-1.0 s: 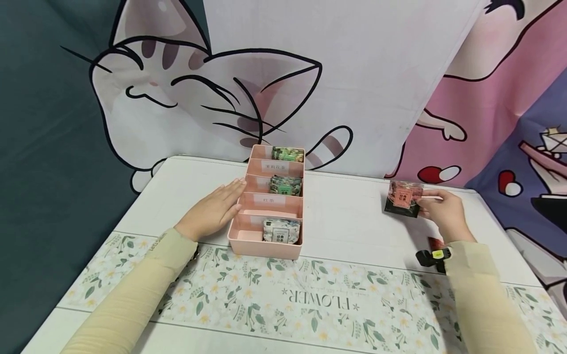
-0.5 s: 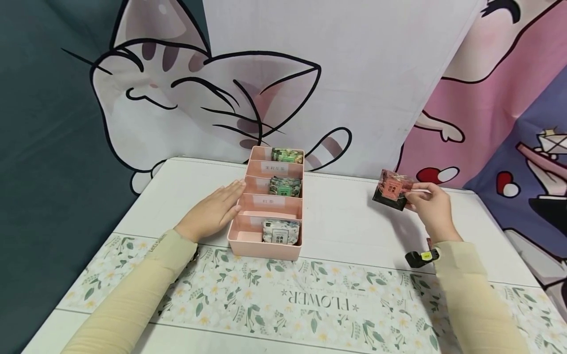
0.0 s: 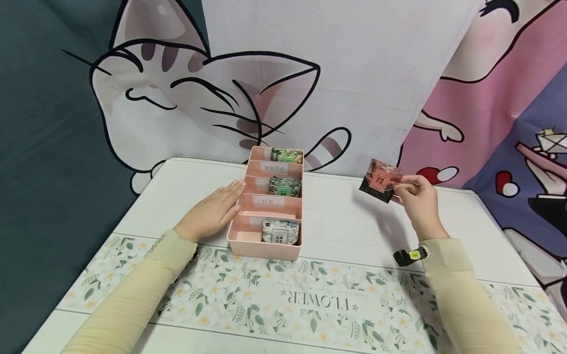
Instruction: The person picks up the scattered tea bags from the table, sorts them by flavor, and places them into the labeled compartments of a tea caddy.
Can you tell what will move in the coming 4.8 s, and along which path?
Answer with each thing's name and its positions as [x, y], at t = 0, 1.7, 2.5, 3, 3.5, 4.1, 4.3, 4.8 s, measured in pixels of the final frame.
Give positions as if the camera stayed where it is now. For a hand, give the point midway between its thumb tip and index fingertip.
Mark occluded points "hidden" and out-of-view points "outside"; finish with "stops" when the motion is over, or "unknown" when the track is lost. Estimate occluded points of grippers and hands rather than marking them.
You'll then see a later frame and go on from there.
red and black tea bag: [380, 181] [324, 175] [294, 179] [286, 191] [286, 198] [286, 206] stops
right hand: [399, 184] [342, 177] [312, 181] [303, 191] [302, 197] [305, 199] [311, 197] [332, 196]

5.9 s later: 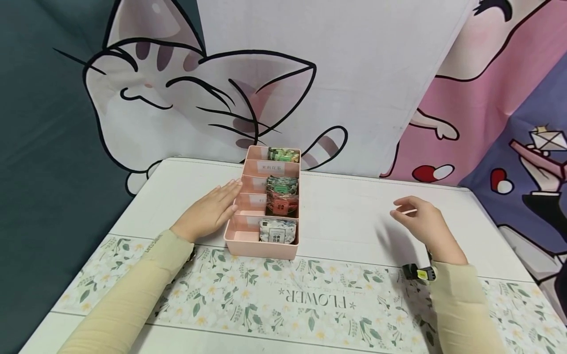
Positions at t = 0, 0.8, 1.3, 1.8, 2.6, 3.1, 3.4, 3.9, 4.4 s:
red and black tea bag: [445, 254] [445, 254] [444, 254] [444, 254] [443, 253] [437, 251] [434, 246] [421, 236] [405, 225]
right hand: [393, 208] [439, 227] [449, 241] [454, 251] [451, 253] [452, 250] [449, 244] [434, 227] [419, 218]

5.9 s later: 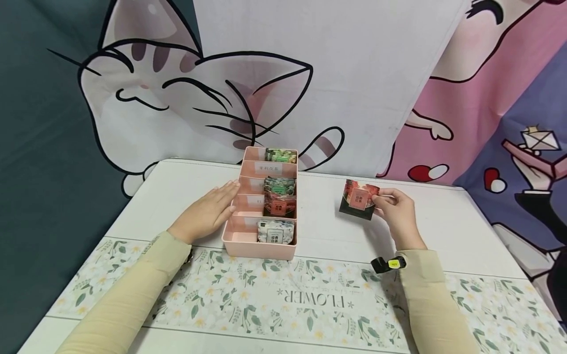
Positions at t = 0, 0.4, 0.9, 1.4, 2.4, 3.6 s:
red and black tea bag: [359, 200] [347, 192] [333, 186] [316, 182] [283, 191] [279, 206]
right hand: [375, 196] [364, 190] [351, 185] [334, 180] [299, 187] unknown

